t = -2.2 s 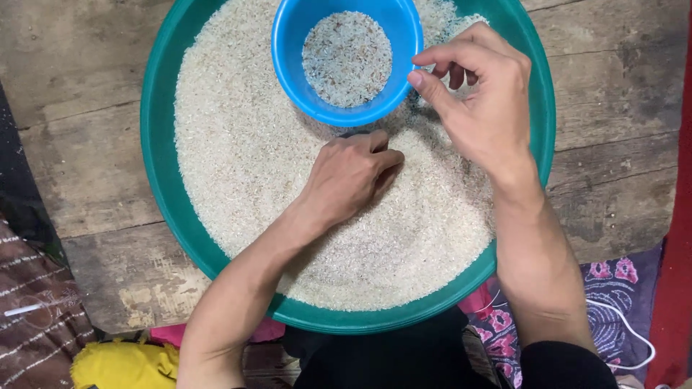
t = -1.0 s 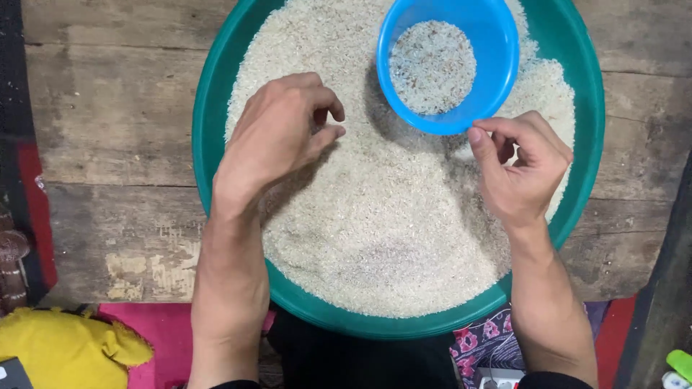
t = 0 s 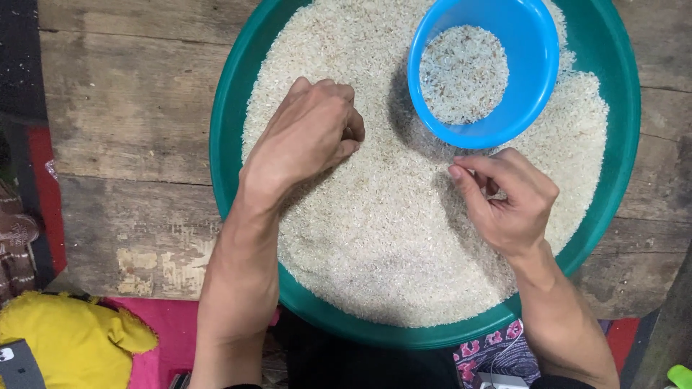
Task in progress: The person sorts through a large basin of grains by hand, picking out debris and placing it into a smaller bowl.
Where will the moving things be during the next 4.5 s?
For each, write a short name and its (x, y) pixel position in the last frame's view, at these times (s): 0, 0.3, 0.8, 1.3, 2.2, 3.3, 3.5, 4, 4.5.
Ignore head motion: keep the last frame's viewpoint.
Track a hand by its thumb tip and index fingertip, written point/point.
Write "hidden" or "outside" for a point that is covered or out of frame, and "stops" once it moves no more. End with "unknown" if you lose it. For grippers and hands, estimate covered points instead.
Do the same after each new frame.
left hand: (352, 147)/(361, 143) (359, 145)/(357, 143) (366, 143)/(349, 147) (361, 136)/(348, 148) (363, 131)/(352, 141) (367, 166)/(372, 150) (368, 168)/(371, 149) (370, 150)/(364, 156) (377, 144)/(359, 141)
right hand: (455, 163)/(458, 160) (413, 168)/(409, 160) (408, 158)/(392, 149) (406, 155)/(391, 147) (403, 150)/(395, 148) (484, 124)/(492, 119) (479, 129)/(488, 120) (458, 147)/(468, 136) (427, 178)/(423, 177)

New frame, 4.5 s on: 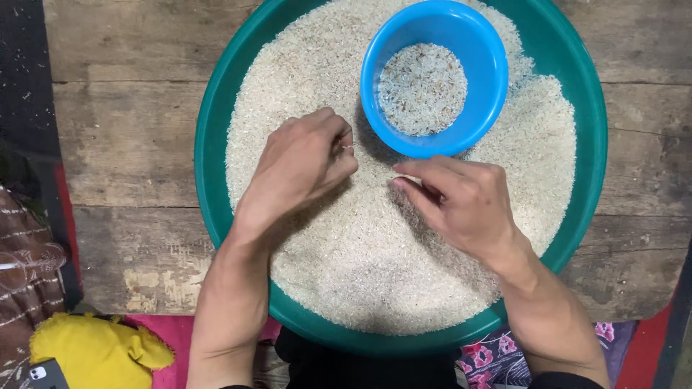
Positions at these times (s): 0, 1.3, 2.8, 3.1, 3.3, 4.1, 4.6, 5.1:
left hand: (357, 147)/(343, 147) (353, 134)/(355, 111) (335, 130)/(337, 98) (313, 96)/(302, 108) (292, 82)/(291, 74) (317, 118)/(316, 109) (347, 96)/(347, 88) (339, 90)/(341, 72)
right hand: (402, 174)/(399, 174) (460, 164)/(460, 153) (479, 97)/(480, 84) (468, 113)/(474, 98) (461, 127)/(470, 113) (370, 216)/(364, 211) (387, 201)/(380, 196) (388, 189)/(384, 183)

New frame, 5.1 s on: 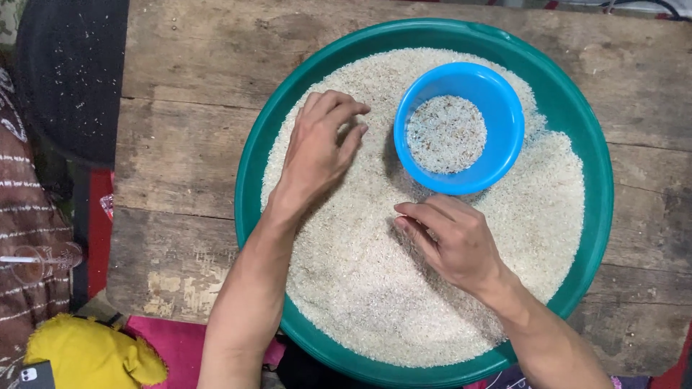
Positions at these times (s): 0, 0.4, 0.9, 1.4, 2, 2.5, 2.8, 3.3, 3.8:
tiny piece of grain debris: hidden hidden hidden hidden (322, 109) (174, 163) (174, 178) hidden hidden
left hand: (365, 128)/(369, 113) (370, 144)/(369, 138) (367, 138)/(363, 142) (363, 132)/(359, 135) (323, 112)/(324, 115) (176, 170)/(172, 167) (167, 182)/(170, 176) (146, 193)/(149, 186) (241, 145)/(239, 144)
right hand: (402, 218)/(398, 213) (398, 218)/(396, 212) (399, 218)/(397, 212) (401, 218)/(398, 212) (400, 221)/(400, 214) (401, 216)/(399, 198) stops

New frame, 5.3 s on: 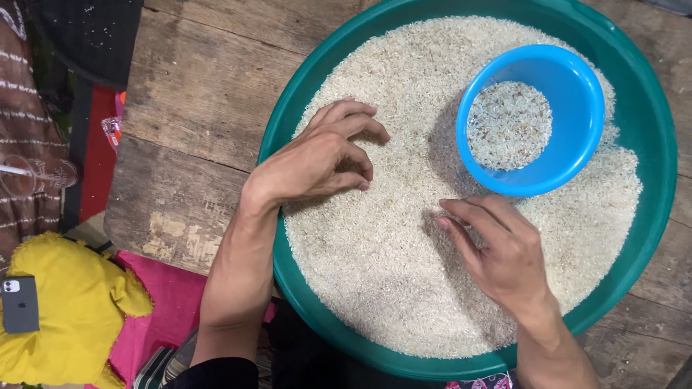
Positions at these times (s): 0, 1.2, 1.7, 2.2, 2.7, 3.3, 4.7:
tiny piece of grain debris: hidden (375, 178) (381, 175) (275, 98) (300, 126) hidden hidden
left hand: (369, 190)/(365, 186) (365, 182)/(359, 179) (352, 174)/(348, 167) (301, 228)/(299, 219) (316, 233)/(320, 232) (318, 229)/(322, 226) (325, 226)/(324, 219)
right hand: (445, 215)/(443, 207) (381, 177)/(379, 179) (386, 174)/(384, 176) (277, 94)/(281, 98) (306, 124)/(310, 114) (308, 112)/(321, 103) (304, 116)/(300, 121)

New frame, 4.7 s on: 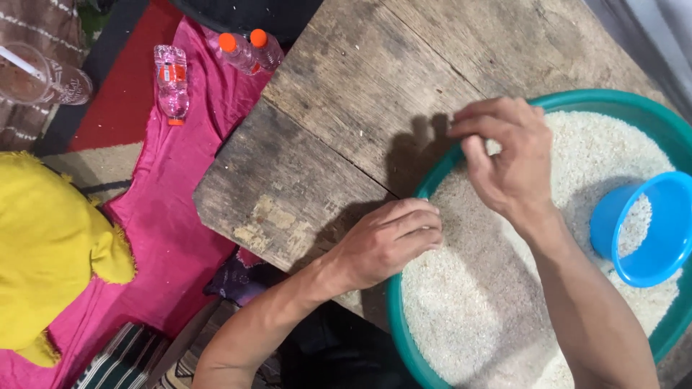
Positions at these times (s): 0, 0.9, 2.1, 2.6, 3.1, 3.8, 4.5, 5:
left hand: (432, 245)/(437, 239) (605, 292)/(605, 282) (600, 256)/(607, 239) (585, 247)/(585, 233) (532, 220)/(540, 192) (512, 257)/(514, 241) (521, 250)/(514, 246) (628, 276)/(643, 270)
right hand: (467, 137)/(450, 138) outside/(665, 325) (568, 279)/(575, 270) (543, 269)/(550, 261) (642, 283)/(654, 282) (565, 300)/(564, 290) (556, 268)/(550, 267) (652, 273)/(664, 278)

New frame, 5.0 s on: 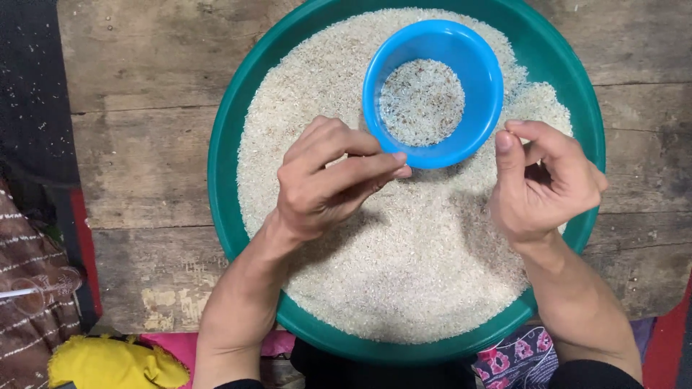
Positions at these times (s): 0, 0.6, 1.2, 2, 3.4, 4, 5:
left hand: (406, 172)/(402, 161) (391, 156)/(381, 146) (367, 196)/(363, 193) (369, 191)/(365, 188) (403, 156)/(384, 150) (394, 155)/(383, 134) (380, 198)/(388, 192)
right hand: (500, 126)/(515, 123) (430, 164)/(434, 157) (386, 197)/(386, 197) (420, 176)/(415, 169) (416, 186)/(427, 179) (409, 190)/(405, 182) (460, 143)/(475, 135)

